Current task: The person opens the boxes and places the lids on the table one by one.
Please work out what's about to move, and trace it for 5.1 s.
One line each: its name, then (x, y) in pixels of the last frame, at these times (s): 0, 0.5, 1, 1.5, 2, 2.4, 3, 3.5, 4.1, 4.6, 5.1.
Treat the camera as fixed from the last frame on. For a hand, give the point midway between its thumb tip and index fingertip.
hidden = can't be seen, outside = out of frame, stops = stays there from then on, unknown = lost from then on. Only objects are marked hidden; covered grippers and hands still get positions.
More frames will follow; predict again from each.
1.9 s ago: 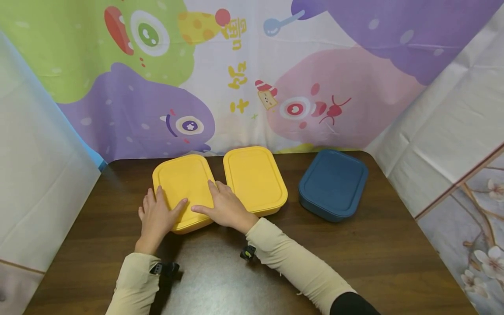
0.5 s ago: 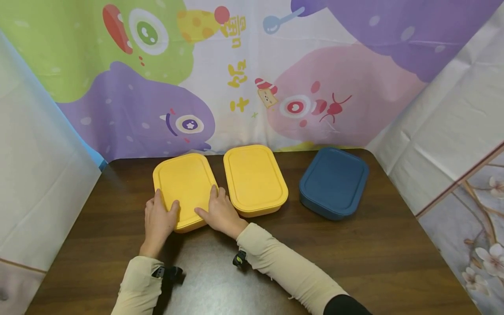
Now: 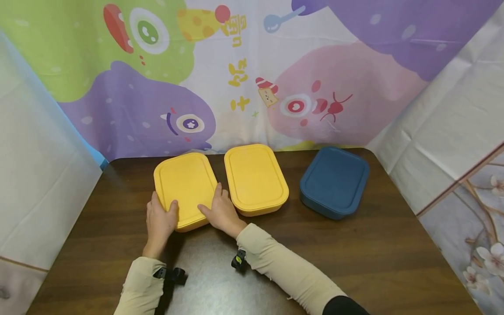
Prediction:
yellow box lid: (187, 189) (187, 189) (187, 189) (184, 190) (178, 189) (168, 189) (164, 192) stops
yellow plastic box: (189, 200) (189, 200) (189, 200) (185, 202) (180, 201) (170, 200) (166, 202) stops
left hand: (166, 194) (165, 196) (165, 195) (161, 196) (153, 194) (143, 192) (139, 194) (139, 195) (138, 194) (138, 196) (157, 196)
right hand: (210, 191) (211, 192) (214, 191) (211, 194) (204, 194) (191, 199) (184, 206) (185, 205) (186, 205) (187, 204) (186, 208)

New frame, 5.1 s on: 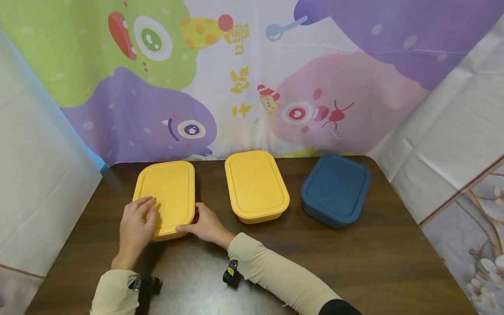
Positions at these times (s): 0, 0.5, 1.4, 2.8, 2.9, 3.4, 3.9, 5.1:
left hand: (157, 201) (171, 213) (183, 225) (180, 224) (180, 224) (180, 224) (177, 216) (172, 210)

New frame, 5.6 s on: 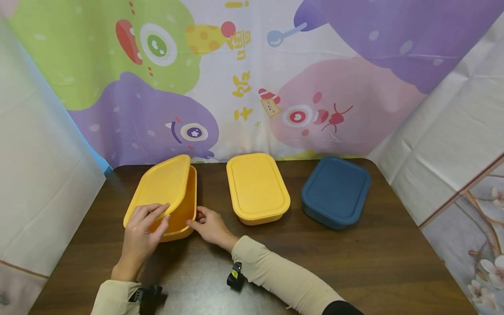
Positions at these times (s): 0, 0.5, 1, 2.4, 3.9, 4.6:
yellow box lid: (159, 191) (159, 186) (155, 183) (122, 183) (110, 194) (110, 197)
left hand: (171, 208) (166, 203) (154, 198) (105, 199) (86, 208) (85, 211)

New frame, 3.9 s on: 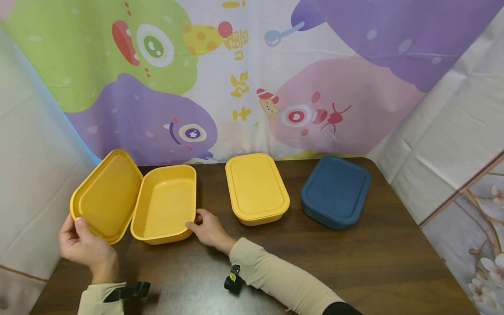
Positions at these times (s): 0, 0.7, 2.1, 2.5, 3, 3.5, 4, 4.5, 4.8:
yellow box lid: (108, 196) (109, 199) (105, 204) (105, 206) (107, 208) (110, 213) stops
left hand: (84, 210) (83, 213) (82, 225) (81, 232) (83, 236) (87, 243) (89, 246) stops

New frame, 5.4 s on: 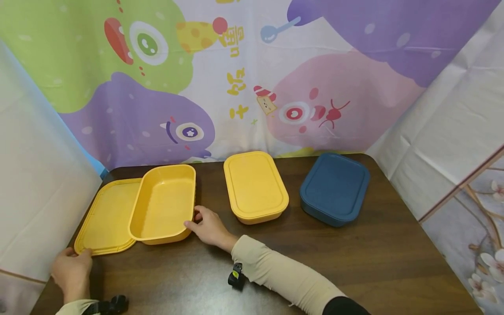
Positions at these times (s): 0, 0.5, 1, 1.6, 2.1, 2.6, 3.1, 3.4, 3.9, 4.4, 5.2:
left hand: (86, 245) (85, 235) (98, 221) (122, 206) (140, 198) (155, 194) (169, 191) (175, 188) (191, 186) (204, 185) (216, 189)
right hand: (190, 212) (194, 207) (195, 203) (199, 197) (205, 192) (210, 189) (217, 187) (223, 185) (231, 184) (238, 183) (252, 181)

